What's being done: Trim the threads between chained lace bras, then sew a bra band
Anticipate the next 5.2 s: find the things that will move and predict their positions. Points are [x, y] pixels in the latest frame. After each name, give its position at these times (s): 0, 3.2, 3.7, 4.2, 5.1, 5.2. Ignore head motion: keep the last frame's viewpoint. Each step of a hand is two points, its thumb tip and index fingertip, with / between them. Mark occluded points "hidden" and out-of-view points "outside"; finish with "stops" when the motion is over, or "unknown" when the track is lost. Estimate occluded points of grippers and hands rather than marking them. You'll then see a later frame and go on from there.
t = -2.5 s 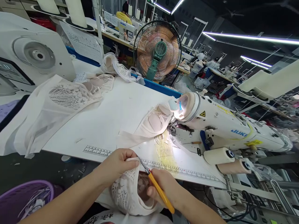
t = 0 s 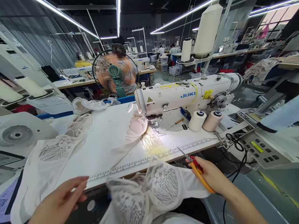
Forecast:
scissors with orange and red handles: [193, 166] outside outside [139, 223] [120, 201] [119, 201]
chained pale lace bras: [154, 190] outside outside outside [142, 221] [142, 219]
pale pink bra with padded cup: [135, 129] [140, 131] [139, 138] stops
right hand: [191, 171]/[193, 171] outside outside [144, 217]/outside [133, 207]/[133, 201] [132, 207]/[132, 201]

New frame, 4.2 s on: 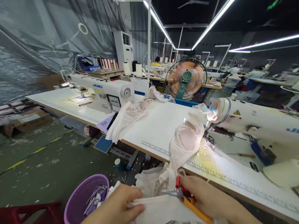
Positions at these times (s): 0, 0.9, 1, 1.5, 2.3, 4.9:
scissors with orange and red handles: [185, 198] [176, 168] [177, 167] [175, 167] [186, 202] [184, 195]
chained pale lace bras: [156, 205] [189, 198] [190, 198] [191, 198] [179, 195] [202, 188]
left hand: [140, 206]/[139, 212] [178, 181]/[170, 183] [179, 181]/[169, 182] [182, 182]/[173, 181] [171, 173]/[166, 176] [176, 183]/[179, 193]
right hand: [190, 198]/[185, 198] [185, 182]/[186, 177] [184, 181]/[185, 176] [183, 177]/[185, 175] [184, 217]/[192, 218] [191, 211]/[192, 199]

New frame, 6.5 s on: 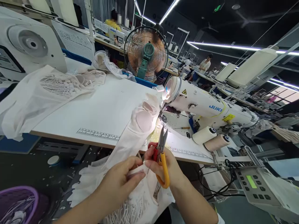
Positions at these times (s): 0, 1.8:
scissors with orange and red handles: [161, 157] [151, 176]
chained pale lace bras: [133, 200] [126, 198]
left hand: [144, 171]/[144, 168] [135, 164]/[122, 174]
right hand: [145, 164]/[149, 159] [143, 185]/[153, 186]

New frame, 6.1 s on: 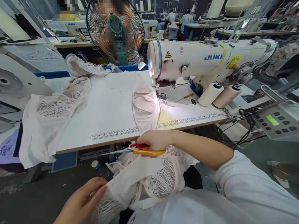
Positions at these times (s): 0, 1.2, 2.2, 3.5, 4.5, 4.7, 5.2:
scissors with orange and red handles: [137, 150] [126, 146] [142, 143] [142, 154] [198, 138] [191, 138] [156, 164]
chained pale lace bras: [143, 177] [153, 171] [142, 170] [141, 173] [149, 171] [153, 173] [150, 180]
left hand: [113, 184]/[114, 180] [135, 153]/[130, 155] [122, 151]/[120, 157] [116, 154]/[116, 163] [130, 168]/[131, 173] [141, 170]/[140, 177] unknown
right hand: [144, 156]/[146, 151] [141, 154]/[139, 146] [134, 162]/[140, 155] [135, 171]/[145, 163] [184, 143]/[185, 141] [183, 141]/[181, 134] [164, 171]/[163, 166]

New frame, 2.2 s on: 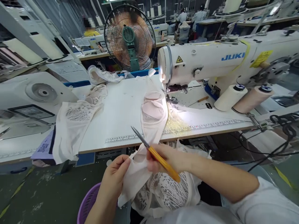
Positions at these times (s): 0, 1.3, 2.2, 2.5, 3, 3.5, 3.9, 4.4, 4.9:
scissors with orange and red handles: [152, 151] [152, 162] [215, 152] [206, 149] [167, 175] [173, 177] [182, 186] [182, 154] [175, 148]
chained pale lace bras: [152, 179] [151, 182] [159, 182] [164, 185] [160, 192] [142, 199] [150, 199] [169, 194] [157, 188]
left hand: [133, 158]/[131, 163] [128, 161]/[127, 169] [140, 176]/[142, 180] [151, 180]/[150, 186] unknown
right hand: [144, 170]/[150, 163] [145, 180]/[155, 171] [197, 155]/[199, 153] [196, 151]/[194, 144] [175, 184]/[174, 178] [169, 182]/[177, 178] [180, 204]/[186, 193] [165, 162]/[167, 156] [165, 166]/[166, 154]

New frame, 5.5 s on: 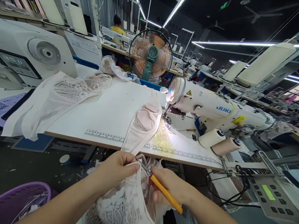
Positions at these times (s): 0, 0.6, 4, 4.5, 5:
scissors with orange and red handles: [154, 179] [153, 180] [130, 165] [76, 207] [130, 162]
chained pale lace bras: [127, 200] [126, 199] [94, 183] [131, 178] [114, 204]
pale pink bra with padded cup: [146, 121] [146, 121] [155, 113] [144, 118] [144, 118]
right hand: [149, 200]/[156, 187] [143, 192]/[154, 190] [136, 180]/[134, 169] outside [136, 168]/[139, 164]

